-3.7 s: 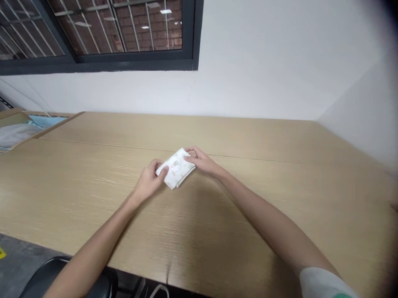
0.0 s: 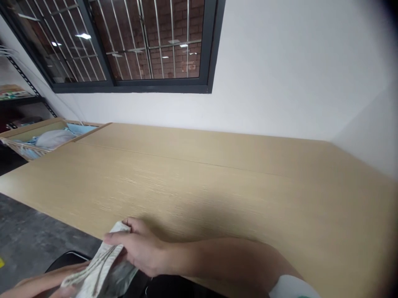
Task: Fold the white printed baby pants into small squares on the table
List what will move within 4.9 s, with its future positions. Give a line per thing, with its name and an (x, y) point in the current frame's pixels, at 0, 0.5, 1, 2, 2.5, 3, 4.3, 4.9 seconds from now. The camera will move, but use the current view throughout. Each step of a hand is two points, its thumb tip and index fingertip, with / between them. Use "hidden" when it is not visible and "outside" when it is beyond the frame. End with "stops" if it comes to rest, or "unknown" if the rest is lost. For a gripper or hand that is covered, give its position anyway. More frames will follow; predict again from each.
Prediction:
white printed baby pants: (103, 267) (70, 272) (190, 220) (197, 197) (199, 197) (199, 197) (182, 203) (178, 202)
right hand: (95, 245)/(112, 236) (123, 280)/(126, 243) (215, 182)/(213, 175) (218, 160)/(216, 161) (218, 160)/(217, 160) (218, 161)/(217, 161) (186, 151)/(186, 149) (179, 154)/(179, 154)

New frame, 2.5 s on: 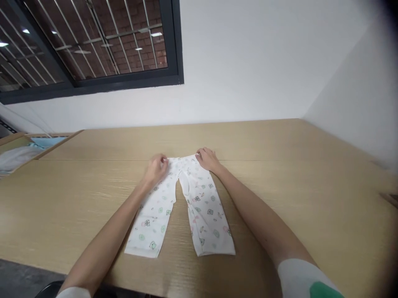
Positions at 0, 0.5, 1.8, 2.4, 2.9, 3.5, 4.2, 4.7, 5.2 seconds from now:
white printed baby pants: (181, 197) (180, 198) (160, 209) (157, 208) (156, 200) (157, 207) (179, 226) (167, 212) (176, 192)
left hand: (168, 161)/(168, 163) (244, 266)/(226, 245) (146, 256)/(155, 252) (127, 255)/(134, 244) (155, 270)/(154, 256) (152, 271)/(156, 247) (188, 296)/(194, 286) (165, 257)/(172, 256) (165, 169)/(168, 169)
right hand: (197, 155)/(198, 154) (198, 155)/(197, 155) (163, 150)/(163, 148) (157, 155)/(156, 155) (119, 277)/(106, 254) (157, 169)/(156, 160) (170, 181)/(164, 171) (186, 274)/(168, 239) (178, 169)/(176, 166)

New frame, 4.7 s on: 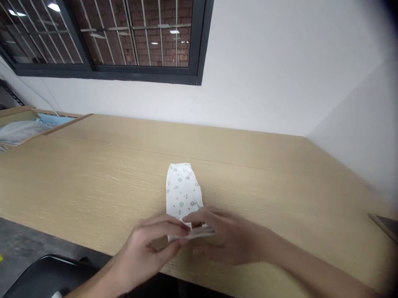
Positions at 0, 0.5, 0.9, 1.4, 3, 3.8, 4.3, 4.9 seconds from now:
white printed baby pants: (183, 199) (184, 185) (184, 181) (182, 181) (181, 179) (181, 171) stops
left hand: (181, 236)/(188, 236) (176, 162)/(178, 163) (192, 198)/(192, 188) (195, 223)/(190, 207) (173, 195)/(171, 187) (170, 171)/(167, 173) (183, 177)/(186, 165) (183, 181)/(173, 165)
right hand: (199, 251)/(184, 222) (189, 164)/(186, 161) (185, 165)/(183, 156) (170, 207)/(158, 198) unknown

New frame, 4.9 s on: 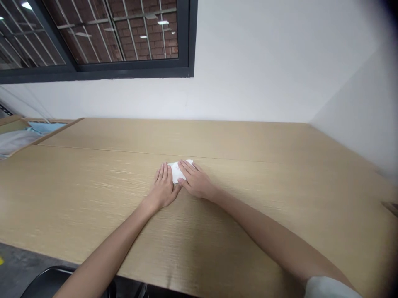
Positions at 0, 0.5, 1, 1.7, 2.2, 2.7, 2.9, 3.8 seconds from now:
white printed baby pants: (178, 171) (180, 170) (186, 163) (188, 178) (187, 177) (187, 177) (188, 179) (151, 209)
left hand: (181, 182)/(170, 167) (183, 184)/(170, 165) (173, 172)/(171, 165) (192, 200)/(195, 186) (204, 212)/(202, 192) (201, 209)/(199, 185) (184, 184)/(181, 178) (142, 213)/(133, 223)
right hand: (179, 180)/(177, 164) (189, 181)/(181, 166) (192, 157)/(194, 145) (184, 167)/(177, 159) (183, 186)/(174, 181) (193, 170)/(187, 160) (198, 165)/(193, 155) (158, 193)/(159, 189)

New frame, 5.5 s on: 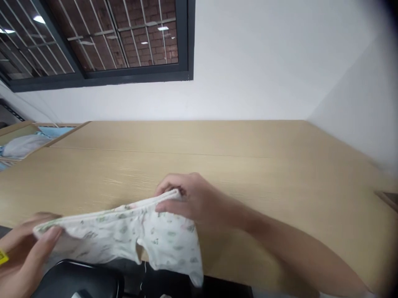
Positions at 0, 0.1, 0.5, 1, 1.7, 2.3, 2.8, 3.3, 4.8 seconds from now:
white printed baby pants: (134, 233) (155, 224) (185, 211) (184, 189) (187, 183) (187, 182) (187, 181) (181, 182) (166, 184)
right hand: (157, 208)/(157, 200) (176, 182)/(170, 181) (208, 156)/(202, 157) (207, 152)/(200, 150) (205, 146)/(203, 147) (205, 147)/(204, 147) (205, 147)/(204, 148) (202, 144)/(203, 143) (137, 236)/(123, 222)

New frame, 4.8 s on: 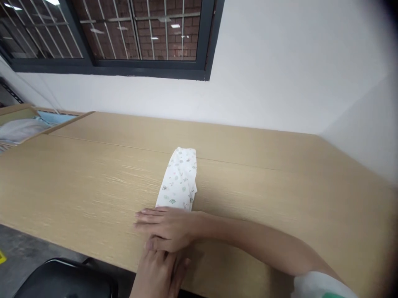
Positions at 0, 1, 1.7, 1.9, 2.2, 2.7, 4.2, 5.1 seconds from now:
white printed baby pants: (177, 190) (181, 197) (193, 218) (195, 211) (196, 193) (186, 181) (188, 181) (187, 167)
left hand: (181, 257)/(180, 243) (194, 261)/(193, 237) (196, 291)/(205, 283) (196, 263)/(201, 258) (189, 196)/(185, 187) (180, 160)/(181, 157) (176, 203)/(180, 203) (178, 168)/(174, 157)
right hand: (146, 251)/(130, 231) (176, 161)/(174, 151) (210, 296)/(193, 252) (211, 276)/(198, 257) (204, 196)/(202, 191) (192, 160)/(189, 159) (190, 175)/(186, 170) (195, 163)/(197, 163)

